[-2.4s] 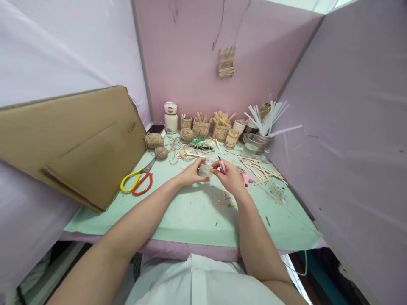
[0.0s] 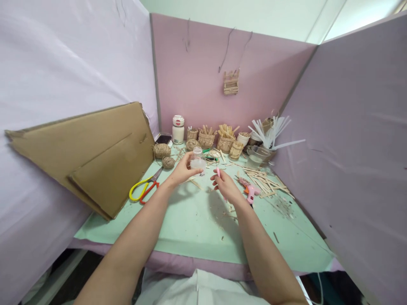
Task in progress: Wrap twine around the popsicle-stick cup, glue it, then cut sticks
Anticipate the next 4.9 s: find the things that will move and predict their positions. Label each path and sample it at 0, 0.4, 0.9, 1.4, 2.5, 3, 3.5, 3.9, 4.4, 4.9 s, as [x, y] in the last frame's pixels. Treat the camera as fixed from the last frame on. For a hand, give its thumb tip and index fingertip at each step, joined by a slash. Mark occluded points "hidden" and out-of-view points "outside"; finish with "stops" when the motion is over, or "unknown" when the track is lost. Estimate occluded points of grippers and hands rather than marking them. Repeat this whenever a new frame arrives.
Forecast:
clear plastic cup: [197, 162] [201, 173] [208, 186] [209, 187] [210, 187] stops
pink craft knife: [219, 174] [224, 178] [221, 191] [218, 189] [220, 189] [218, 198] [221, 190] [221, 192] [219, 192] [217, 194]
white printed label: [197, 164] [199, 174] [204, 185] [205, 186] [207, 187] [207, 188] hidden hidden hidden [208, 189]
left hand: [203, 170]/[198, 154] [205, 181]/[207, 163] [206, 191]/[207, 180] [208, 193]/[210, 179] stops
right hand: [215, 177]/[211, 172] [223, 185]/[222, 181] [223, 195]/[221, 193] [224, 198]/[217, 186] [224, 193]/[217, 190] [224, 202]/[216, 198] [226, 194]/[218, 187] [227, 198]/[219, 190] [226, 198]/[217, 190] [224, 203]/[215, 192]

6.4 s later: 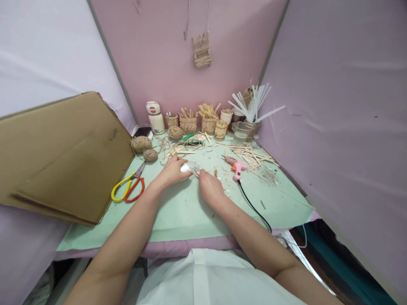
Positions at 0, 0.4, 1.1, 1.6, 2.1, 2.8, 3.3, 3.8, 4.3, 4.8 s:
clear plastic cup: [191, 168] [192, 169] [189, 166] [192, 168] [187, 163] [199, 173] [200, 175] [199, 174] [198, 173] [195, 171]
pink craft knife: [198, 174] [197, 174] [195, 171] [195, 172] [193, 169] [205, 177] [205, 179] [205, 180] [202, 178] [201, 175]
white printed label: [186, 169] [188, 170] [184, 166] [188, 169] [183, 165] [195, 174] [196, 176] [194, 175] [194, 174] [191, 173]
left hand: [191, 172]/[189, 163] [191, 178]/[188, 163] [190, 171]/[186, 160] [190, 175]/[187, 157] [188, 169]/[184, 159] [198, 178]/[196, 167] [198, 183]/[196, 171] [197, 181]/[195, 169] [197, 178]/[194, 163] [195, 178]/[191, 167]
right hand: [204, 178]/[200, 177] [205, 177]/[201, 178] [200, 174]/[197, 175] [199, 173]/[198, 175] [195, 170]/[194, 172] [211, 183]/[209, 182] unknown

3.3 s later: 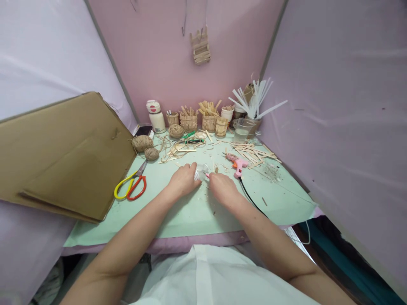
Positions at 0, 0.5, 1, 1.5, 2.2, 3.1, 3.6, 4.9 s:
clear plastic cup: [201, 173] [200, 172] [199, 170] [196, 169] [195, 167] [192, 167] [193, 168] [183, 163]
pink craft knife: [206, 176] [206, 178] [203, 175] [202, 172] [199, 172] [197, 171] hidden [202, 158]
white printed label: [197, 174] [195, 173] [195, 172] [192, 171] [191, 169] [188, 168] [190, 170] [183, 164]
left hand: [199, 180]/[196, 169] [198, 178]/[196, 167] [198, 176]/[194, 161] [196, 176]/[192, 165] [194, 173]/[189, 157] [192, 171]/[187, 163] [191, 176]/[189, 161] [183, 167]/[183, 148]

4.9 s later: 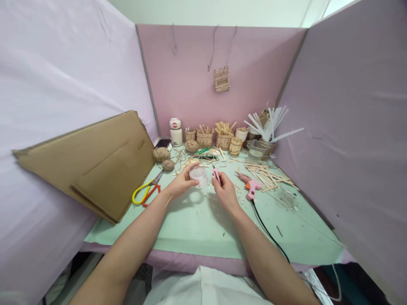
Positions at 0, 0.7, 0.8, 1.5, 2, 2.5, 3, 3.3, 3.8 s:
clear plastic cup: [198, 177] [189, 171] [189, 171] [191, 172] [192, 171] [189, 173] [196, 174] stops
pink craft knife: [216, 175] [200, 181] [200, 181] [202, 179] [206, 176] [208, 178] [215, 177] [213, 177] [218, 175]
white printed label: [198, 178] [189, 171] [189, 171] [191, 172] [192, 171] [189, 173] [196, 176] [197, 176] [203, 178]
left hand: [199, 181]/[200, 163] [185, 165]/[189, 160] [185, 165]/[189, 160] [189, 166]/[192, 164] [192, 167]/[192, 165] [188, 170]/[194, 162] [202, 184]/[198, 162] [203, 185]/[198, 162] [200, 177]/[198, 166]
right hand: [214, 178]/[212, 176] [208, 186]/[200, 178] [208, 186]/[200, 178] [209, 184]/[204, 177] [218, 179]/[213, 173] [206, 181]/[206, 177] [207, 180]/[207, 182] [206, 181]/[208, 186] [212, 178]/[211, 180]

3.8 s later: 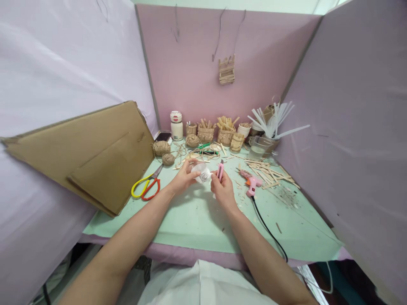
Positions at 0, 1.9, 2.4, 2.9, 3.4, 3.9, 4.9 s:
clear plastic cup: [199, 170] [196, 176] [196, 186] [194, 183] [189, 174] [186, 165] [203, 171]
pink craft knife: [220, 170] hidden hidden [316, 170] [209, 162] [215, 163] [215, 163]
white printed label: [204, 174] hidden [356, 282] hidden hidden hidden hidden
left hand: [201, 173]/[198, 161] [197, 178]/[199, 160] [202, 186]/[203, 163] [200, 182]/[200, 159] [195, 183]/[200, 162] [183, 169]/[189, 154] [187, 159]/[201, 160]

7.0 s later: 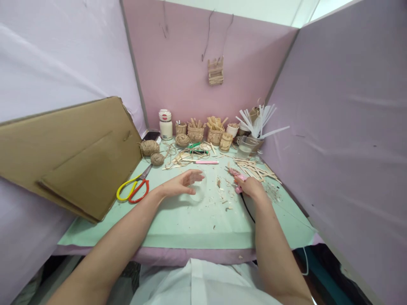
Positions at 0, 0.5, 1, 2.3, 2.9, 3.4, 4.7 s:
pink hot glue gun: [239, 179] [243, 173] [241, 165] [235, 179] stops
wooden popsicle stick: hidden hidden hidden hidden [207, 141] [207, 141] [161, 163]
left hand: [195, 193]/[203, 172] [197, 196]/[204, 176] [200, 196]/[206, 177] [173, 167]/[175, 171] [174, 165]/[175, 167] [174, 165]/[175, 167] [164, 156]/[168, 159]
right hand: [235, 177]/[243, 188] [238, 174]/[239, 181] [236, 171]/[240, 169] [212, 145]/[213, 144] [210, 146]/[213, 144] [212, 143]/[213, 141] [186, 143]/[188, 144]

